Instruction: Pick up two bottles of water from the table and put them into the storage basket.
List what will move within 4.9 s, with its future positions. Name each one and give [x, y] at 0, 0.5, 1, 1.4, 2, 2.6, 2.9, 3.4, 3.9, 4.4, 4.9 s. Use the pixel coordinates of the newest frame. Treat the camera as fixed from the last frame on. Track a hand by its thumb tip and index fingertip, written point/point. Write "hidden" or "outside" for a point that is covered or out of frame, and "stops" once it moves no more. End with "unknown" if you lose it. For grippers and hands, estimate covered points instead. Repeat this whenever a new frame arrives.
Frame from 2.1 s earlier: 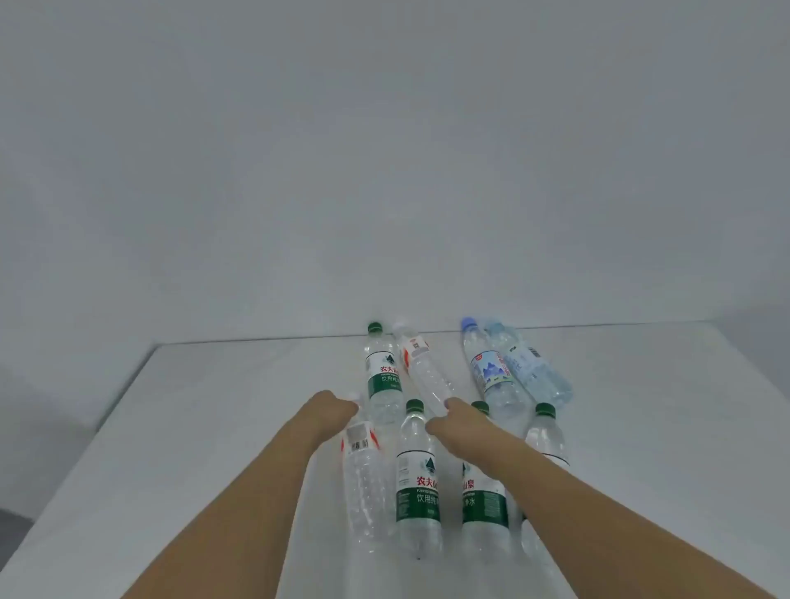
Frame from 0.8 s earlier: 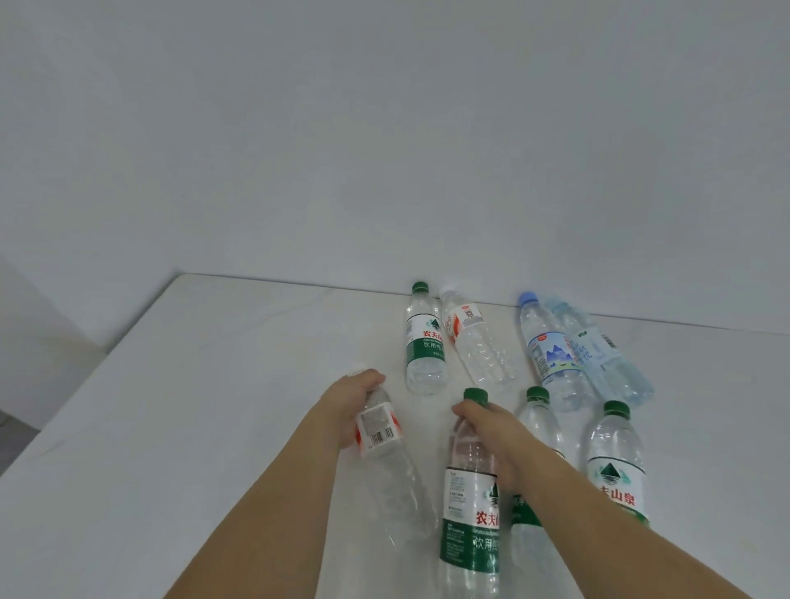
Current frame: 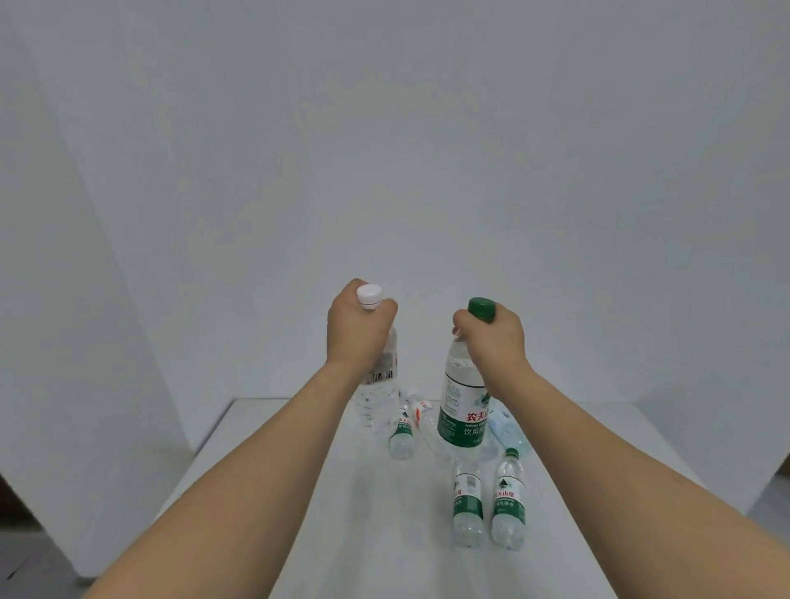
white-capped water bottle with red label: [377, 364] [219, 409] outside hidden hidden hidden hidden outside outside outside outside
green-capped water bottle with green label: [467, 389] [348, 394] outside outside outside outside outside outside outside outside outside
left hand: [387, 306]/[371, 311] [237, 320]/[214, 328] outside unknown
right hand: [459, 320]/[464, 328] [325, 315]/[332, 321] outside outside outside outside outside outside outside outside outside

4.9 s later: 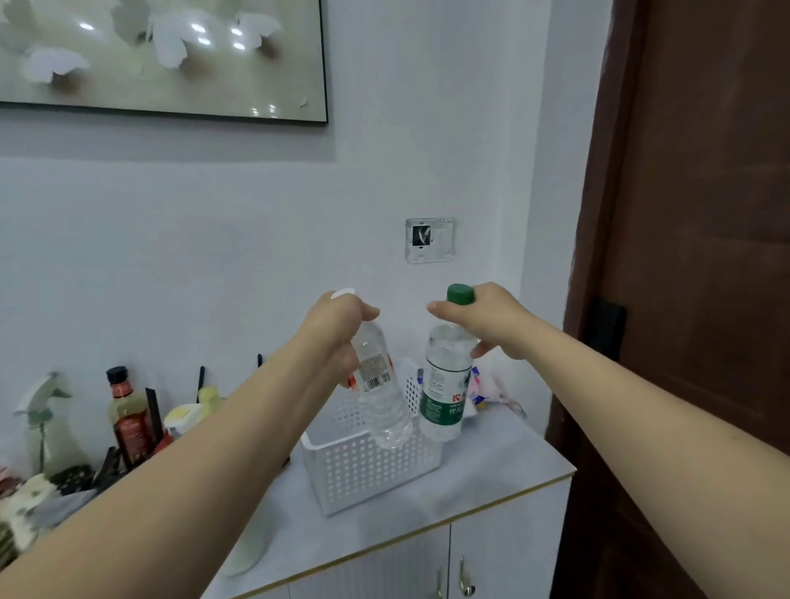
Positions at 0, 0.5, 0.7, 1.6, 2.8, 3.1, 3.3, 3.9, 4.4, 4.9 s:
white-capped water bottle with red label: [375, 374] [374, 346] [377, 367] [378, 384] [377, 380] hidden hidden hidden hidden hidden
green-capped water bottle with green label: [448, 368] [404, 346] [401, 366] [400, 380] [400, 389] [400, 389] hidden hidden hidden hidden
left hand: [376, 319]/[362, 306] [372, 318]/[367, 308] [375, 347]/[372, 336] [379, 365]/[378, 355] [530, 343]/[531, 330] [757, 418]/[760, 383] outside unknown
right hand: [427, 304]/[447, 314] [388, 322]/[406, 327] [387, 348]/[400, 346] [392, 355]/[396, 350] [605, 376]/[632, 355] outside outside unknown

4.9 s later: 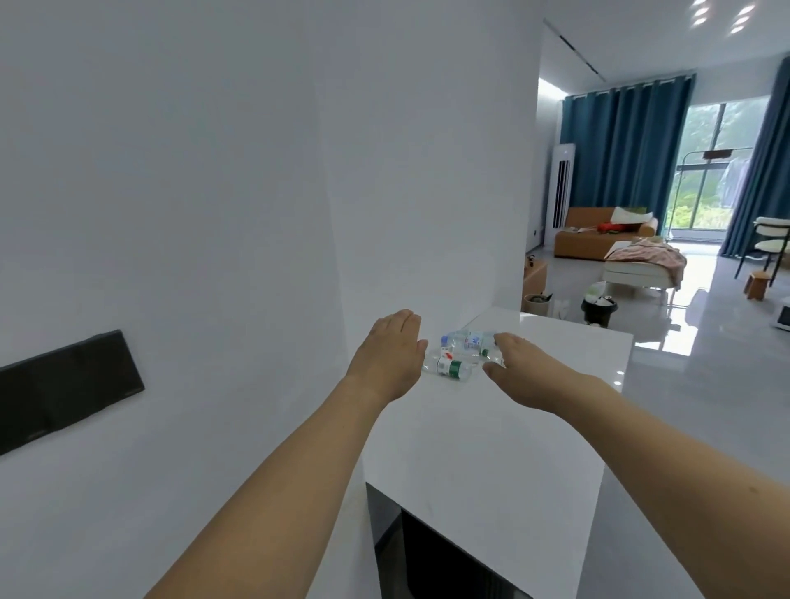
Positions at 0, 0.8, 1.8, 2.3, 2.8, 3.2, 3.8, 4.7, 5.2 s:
green-capped water bottle with green label: [512, 363] [512, 363] [512, 363] [512, 363] [512, 363] [513, 363] [517, 370] [546, 251] [637, 309]
green-capped water bottle with green label: [520, 353] [520, 353] [520, 353] [520, 353] [520, 353] [519, 353] [522, 354] [553, 257] [605, 286]
left hand: [421, 339]/[414, 314] [554, 277]/[542, 263] [588, 260]/[577, 253] [528, 282]/[524, 288] [500, 334]/[501, 336] [493, 344]/[493, 355] [496, 350]/[490, 360] [518, 237]/[512, 240] [612, 267]/[613, 271]
right hand: [488, 359]/[496, 340] [604, 296]/[604, 288] [625, 272]/[626, 273] [571, 285]/[565, 283] [523, 326]/[521, 329] [502, 348]/[504, 347] [505, 346]/[505, 346] [525, 249]/[524, 251] [581, 273]/[574, 276]

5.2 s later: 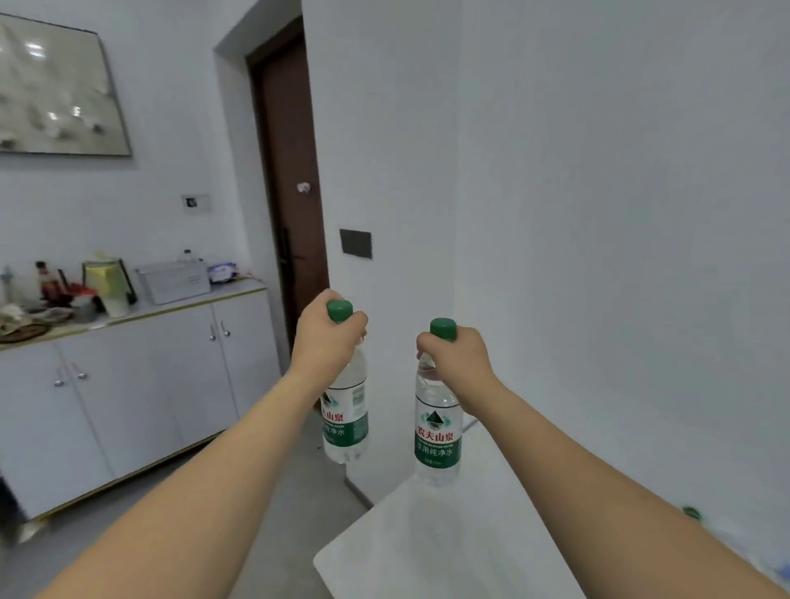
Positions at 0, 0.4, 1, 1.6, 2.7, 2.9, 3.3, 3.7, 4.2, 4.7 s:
green-capped water bottle with green label: [344, 390] [190, 376] [149, 323] [124, 288] [143, 240] [144, 235] [139, 227] [142, 241] [150, 263] [150, 270]
green-capped water bottle with green label: [438, 408] [295, 367] [233, 326] [188, 294] [188, 245] [185, 239] [165, 233] [161, 243] [164, 263] [162, 264]
left hand: [358, 320]/[351, 320] [209, 312]/[206, 311] [163, 276]/[159, 271] [131, 255]/[132, 257] [145, 229]/[150, 224] [144, 224]/[147, 219] [136, 220]/[138, 214] [140, 232]/[142, 228] [148, 259]/[151, 254] [145, 264]/[150, 262]
right hand: [422, 348]/[429, 352] [283, 316]/[293, 317] [225, 290]/[230, 290] [182, 271]/[186, 270] [179, 234]/[186, 239] [182, 226]/[187, 231] [164, 221]/[173, 224] [157, 236]/[164, 235] [163, 259]/[161, 256] [161, 261]/[156, 253]

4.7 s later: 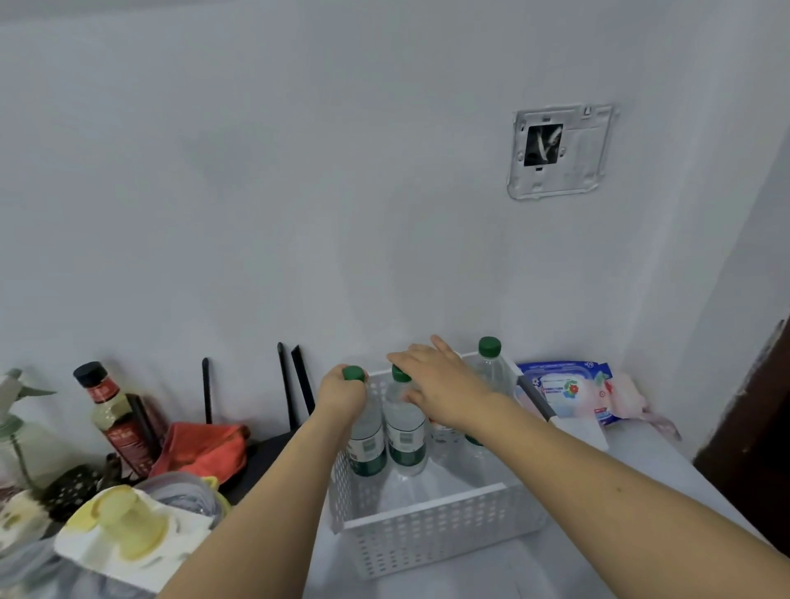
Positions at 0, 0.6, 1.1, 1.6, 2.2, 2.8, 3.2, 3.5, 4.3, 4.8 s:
green-capped water bottle with green label: [405, 426] [406, 447] [406, 447] hidden hidden hidden hidden hidden hidden hidden
left hand: [351, 389]/[367, 377] [459, 335]/[438, 304] outside unknown
right hand: [400, 390]/[389, 349] [562, 354]/[579, 303] outside unknown

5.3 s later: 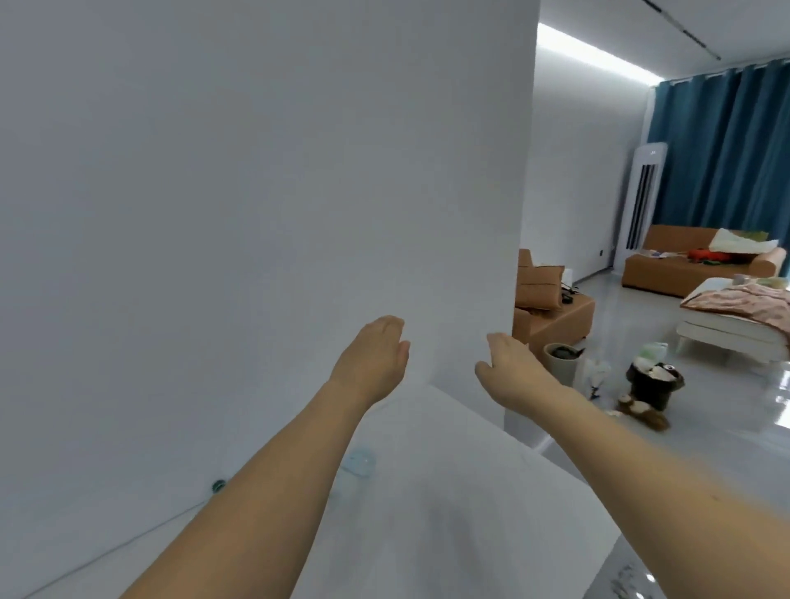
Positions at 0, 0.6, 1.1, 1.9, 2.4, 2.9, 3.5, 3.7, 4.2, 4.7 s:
green-capped water bottle with green label: [228, 518] [228, 518] [228, 518] [240, 544] [232, 545] [195, 538] [108, 442] outside hidden hidden
white-capped water bottle with red label: hidden [272, 495] [272, 495] [270, 501] [270, 501] [257, 508] [199, 406] [124, 447] hidden hidden
left hand: [404, 339]/[398, 317] [205, 391]/[189, 381] [203, 476]/[206, 479] [222, 491]/[218, 506] [219, 496]/[221, 501] [189, 495]/[181, 496] [89, 380]/[82, 386] outside unknown
right hand: [482, 359]/[483, 349] [281, 388]/[285, 371] [270, 453]/[274, 445] [246, 490]/[264, 470] [245, 494]/[258, 467] [241, 494]/[241, 473] [170, 361]/[173, 370] [70, 398]/[81, 407] unknown

